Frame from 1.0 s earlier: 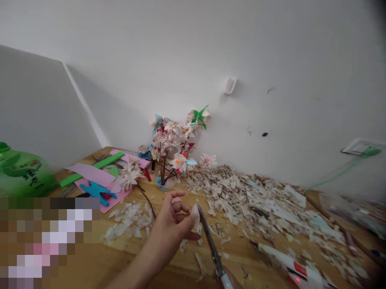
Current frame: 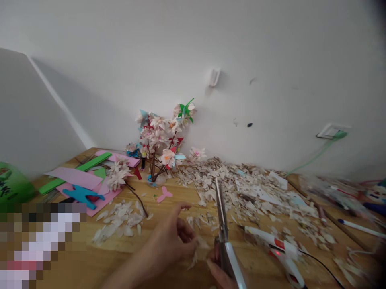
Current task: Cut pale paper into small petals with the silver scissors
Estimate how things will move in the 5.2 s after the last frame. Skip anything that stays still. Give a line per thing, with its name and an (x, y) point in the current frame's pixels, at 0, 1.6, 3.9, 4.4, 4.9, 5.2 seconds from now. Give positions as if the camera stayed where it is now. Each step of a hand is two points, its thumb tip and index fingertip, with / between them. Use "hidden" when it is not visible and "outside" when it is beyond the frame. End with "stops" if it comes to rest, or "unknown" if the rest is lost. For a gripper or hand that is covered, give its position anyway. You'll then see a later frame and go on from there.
silver scissors: hidden (243, 236) hidden hidden (222, 235) (219, 236)
pale paper piece: (198, 245) (206, 244) (189, 207) (188, 206) (180, 202) hidden
left hand: (198, 240)/(192, 210) (210, 240)/(198, 221) (186, 210)/(182, 204) (185, 210)/(179, 204) (183, 204)/(169, 194) (136, 217)/(136, 201)

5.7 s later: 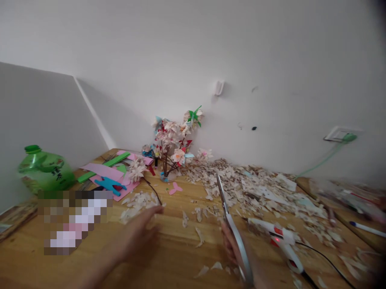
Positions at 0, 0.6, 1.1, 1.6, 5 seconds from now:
silver scissors: (228, 217) (225, 217) (239, 212) (233, 214) (225, 227)
left hand: (155, 224)/(162, 210) (200, 239)/(201, 216) (216, 227)/(221, 220) (212, 232)/(220, 227) (200, 227)/(190, 218)
right hand: (218, 221)/(221, 235) (221, 229)/(222, 227) (235, 223)/(234, 217) (229, 223)/(230, 218) (210, 238)/(216, 233)

